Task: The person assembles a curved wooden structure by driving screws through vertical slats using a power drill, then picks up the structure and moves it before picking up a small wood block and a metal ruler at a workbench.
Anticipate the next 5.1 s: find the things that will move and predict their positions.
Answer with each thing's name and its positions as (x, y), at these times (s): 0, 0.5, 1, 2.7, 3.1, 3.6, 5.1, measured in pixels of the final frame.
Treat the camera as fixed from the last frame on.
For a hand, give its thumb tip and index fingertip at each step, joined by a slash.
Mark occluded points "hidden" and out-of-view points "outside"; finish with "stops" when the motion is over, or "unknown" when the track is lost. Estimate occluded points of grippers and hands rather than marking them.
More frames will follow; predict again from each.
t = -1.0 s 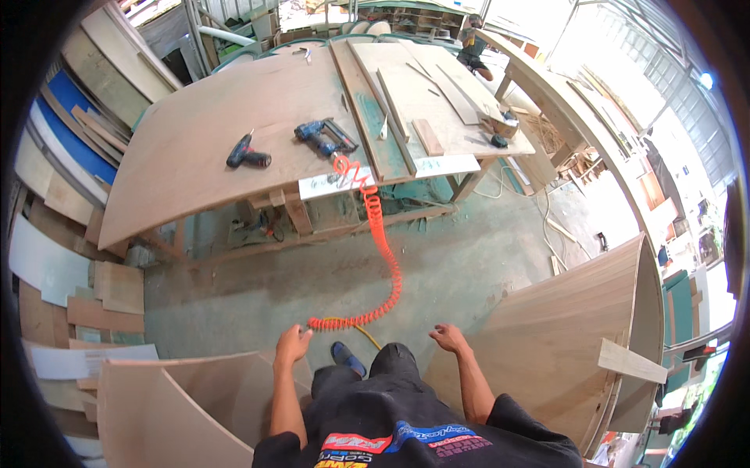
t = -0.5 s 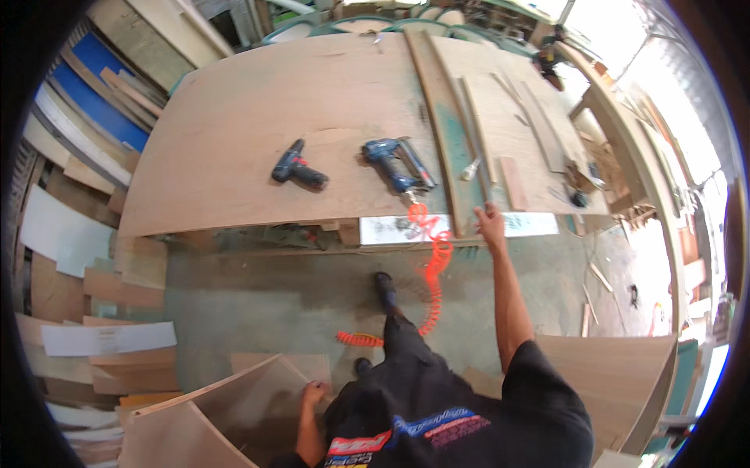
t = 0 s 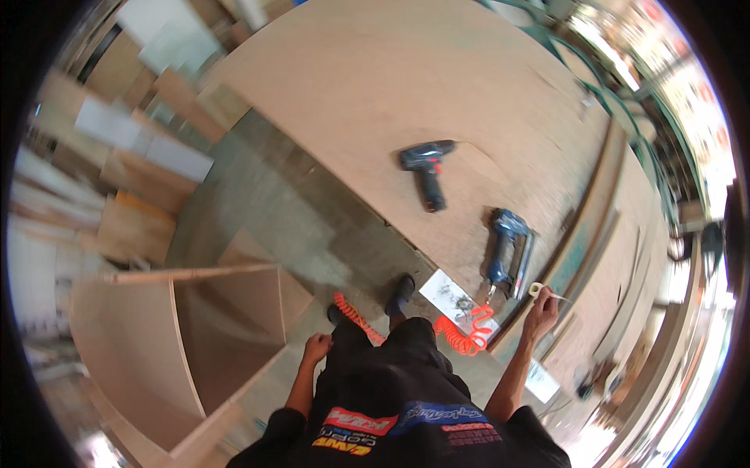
small white glue bottle: (540, 291) (364, 254) (415, 210) hidden hidden hidden hidden
long grey metal bar: (585, 271) (585, 271) hidden (594, 270) (592, 253) stops
wood strip with white face: (591, 283) (591, 283) (591, 283) (591, 283) (591, 283) (606, 275) (602, 311)
wide thin plywood strip: (621, 316) (621, 316) (621, 316) (621, 316) (621, 316) (621, 316) (661, 300)
black and red cordless drill: (427, 167) (427, 167) (427, 167) (428, 168) (424, 167) (444, 173) (444, 173)
left hand: (327, 335)/(327, 340) (349, 350)/(333, 349) (322, 335)/(299, 341) (419, 185)/(400, 177) (417, 179)/(398, 167) (565, 316)/(577, 299) (564, 361)/(578, 343)
right hand: (543, 289)/(541, 287) (370, 257)/(374, 250) (416, 210)/(415, 213) (517, 367)/(522, 370) (534, 355)/(552, 362) (565, 358)/(578, 357) (624, 332)/(639, 328)

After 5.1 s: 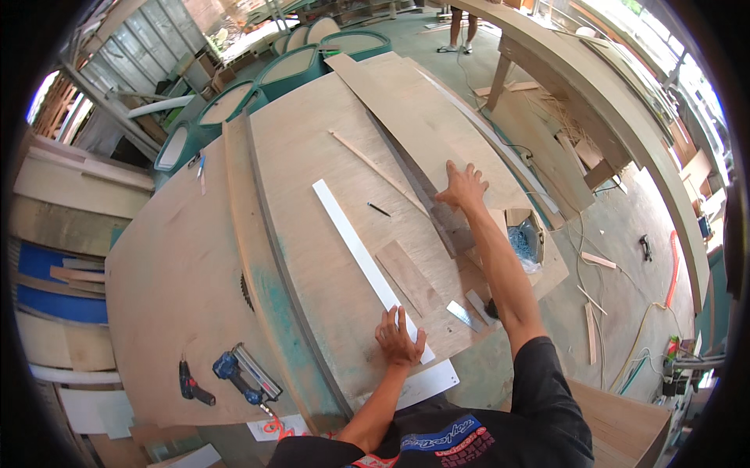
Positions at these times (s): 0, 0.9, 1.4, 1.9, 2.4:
wide thin plywood strip: (404, 123) (483, 146) (475, 145) stops
dark grey laminate strip: (420, 185) (420, 185) (420, 185) (420, 176) (446, 138)
right hand: (443, 201)/(454, 161) (548, 253)/(548, 220) (538, 278)/(541, 254) (439, 225)/(459, 187) (475, 185)/(479, 160)

